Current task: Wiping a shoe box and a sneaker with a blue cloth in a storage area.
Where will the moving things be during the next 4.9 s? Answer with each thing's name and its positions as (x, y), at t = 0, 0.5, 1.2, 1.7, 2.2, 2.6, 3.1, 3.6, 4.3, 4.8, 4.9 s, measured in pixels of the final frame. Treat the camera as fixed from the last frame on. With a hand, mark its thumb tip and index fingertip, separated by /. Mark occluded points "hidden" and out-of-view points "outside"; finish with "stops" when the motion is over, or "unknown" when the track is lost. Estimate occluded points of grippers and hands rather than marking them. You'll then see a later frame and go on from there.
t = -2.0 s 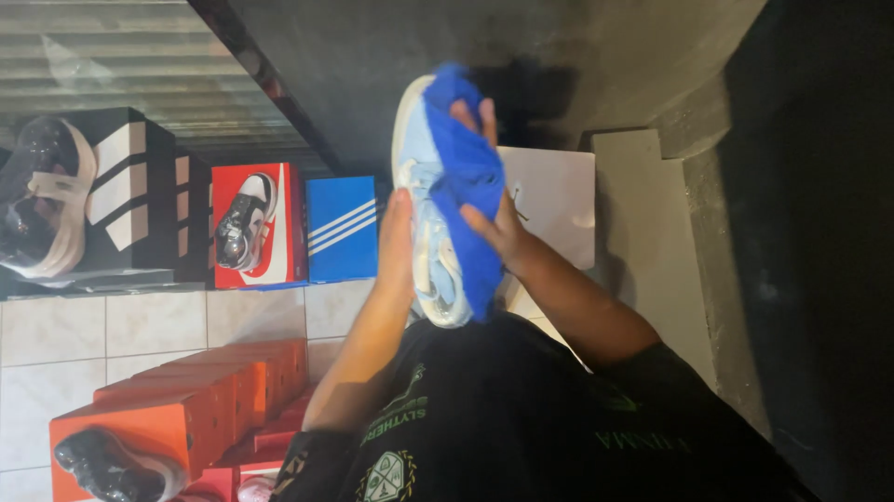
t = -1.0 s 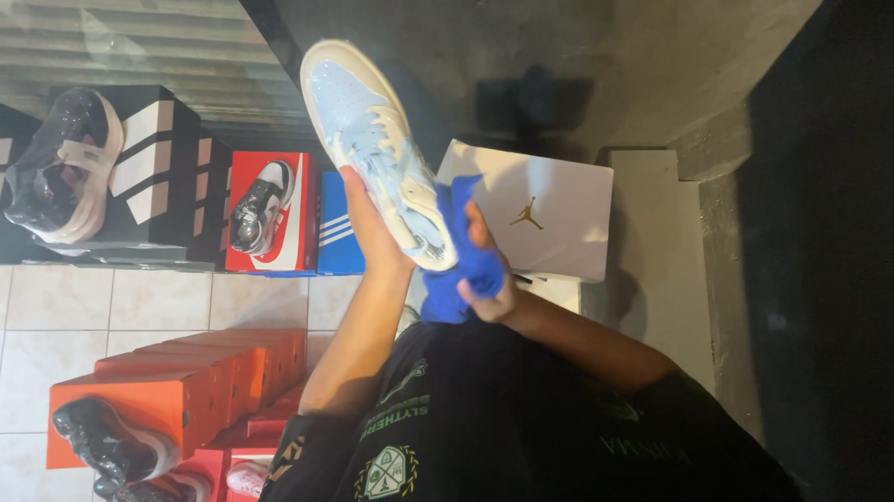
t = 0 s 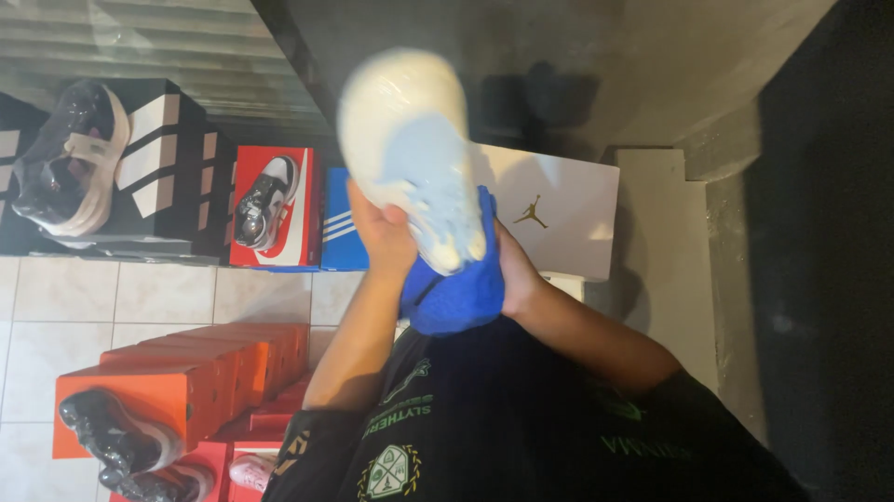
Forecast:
light blue and white sneaker: (419, 174) (434, 189) (398, 201) (394, 210) (405, 222) (389, 189) (450, 210) (489, 201) (479, 225) (428, 199) (455, 199)
blue cloth: (457, 286) (478, 294) (473, 304) (514, 224) (409, 191) (434, 238) (486, 190) (508, 257) (517, 211) (464, 227) (479, 229)
left hand: (392, 214)/(371, 160) (359, 238)/(373, 161) (347, 206)/(371, 122) (325, 203)/(394, 157) (369, 204)/(376, 163) (355, 225)/(405, 154) (468, 288)/(416, 159) (502, 258)/(480, 168) (500, 275)/(478, 185) (438, 233)/(395, 148) (465, 241)/(443, 157)
right hand: (465, 208)/(440, 219) (473, 197)/(451, 208) (471, 203)/(463, 207) (510, 267)/(521, 197) (408, 247)/(409, 178) (418, 295)/(412, 237) (492, 183)/(472, 172) (483, 213)/(470, 214) (492, 216)/(484, 232) (456, 218)/(456, 207) (492, 205)/(475, 201)

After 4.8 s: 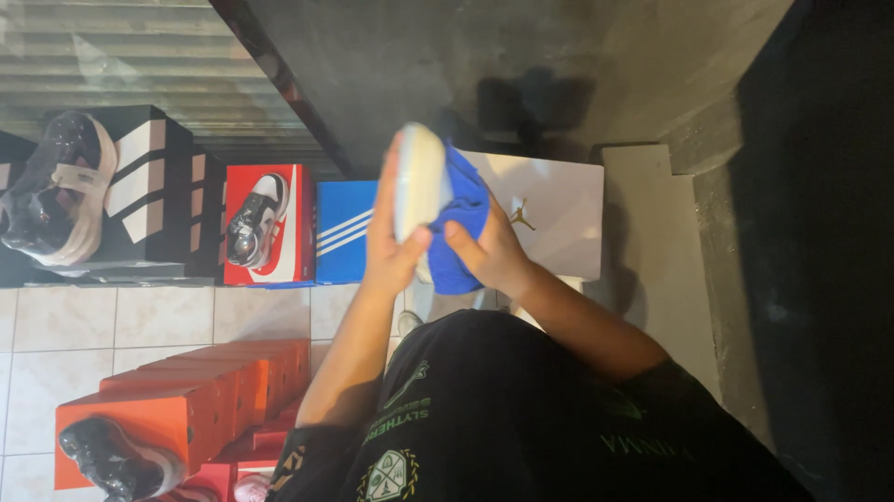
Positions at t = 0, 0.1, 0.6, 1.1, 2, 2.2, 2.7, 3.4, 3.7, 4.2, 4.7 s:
light blue and white sneaker: (422, 195) (448, 194) (435, 205) (396, 198) (377, 195) (390, 194) (376, 197) (375, 195) (382, 198) (427, 190) (432, 207)
blue cloth: (460, 223) (474, 225) (471, 239) (480, 242) (475, 267) (474, 289) (468, 301) (468, 296) (453, 305) (485, 267) (460, 271)
left hand: (433, 228)/(387, 147) (460, 236)/(436, 154) (419, 247)/(404, 169) (348, 227)/(293, 153) (304, 205)/(327, 148) (309, 192)/(338, 139) (297, 187)/(336, 136) (288, 182)/(332, 129) (295, 180)/(361, 120) (325, 206)/(332, 140) (429, 267)/(429, 201)
right hand: (451, 215)/(450, 204) (486, 201)/(469, 198) (450, 253)/(474, 174) (487, 241)/(489, 208) (502, 216)/(453, 204) (494, 214)/(444, 205) (477, 207)/(434, 200) (467, 223)/(437, 213) (457, 227)/(432, 216) (458, 268)/(449, 223) (453, 265)/(475, 179)

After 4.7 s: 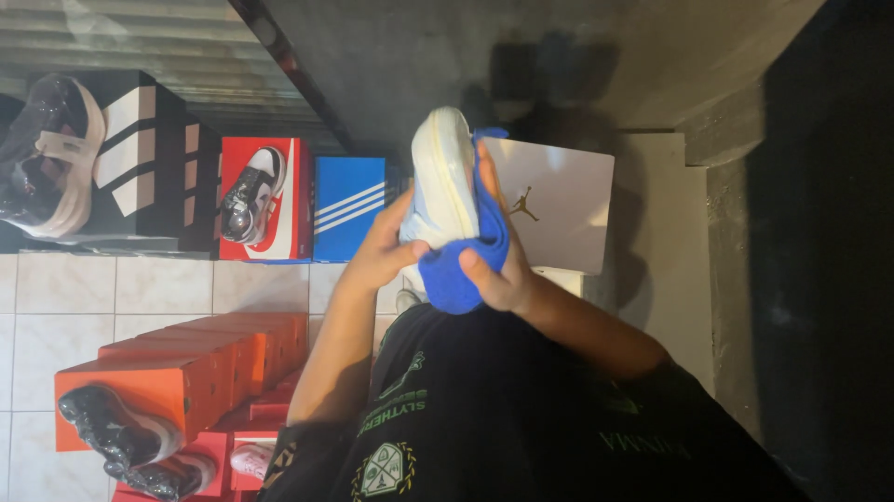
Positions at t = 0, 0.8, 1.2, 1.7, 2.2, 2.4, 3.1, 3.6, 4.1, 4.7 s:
light blue and white sneaker: (441, 188) (364, 170) (500, 188) (532, 197) (478, 199) (481, 204) (492, 188) (493, 186) (473, 192) (461, 186)
blue cloth: (469, 258) (484, 297) (524, 297) (537, 322) (550, 288) (556, 287) (556, 268) (555, 252) (589, 283) (531, 292)
white Jordan shoe box: (525, 204) (525, 204) (525, 204) (525, 204) (525, 204) (525, 204) (525, 204) (525, 204) (525, 204) (501, 185)
left hand: (436, 251)/(439, 181) (428, 202)/(419, 174) (492, 197)/(481, 162) (473, 179)/(472, 152) (405, 153)/(413, 144) (409, 160)/(413, 154) (420, 179)/(419, 183) (427, 210)/(416, 205) (378, 196)/(381, 192) (400, 178)/(390, 149)
right hand: (462, 252)/(489, 161) (530, 281)/(485, 257) (542, 264)/(530, 204) (569, 279)/(537, 216) (566, 226)/(546, 234) (562, 237)/(555, 246) (553, 226)/(572, 198) (549, 211)/(569, 171) (575, 253)/(580, 227) (512, 280)/(548, 231)

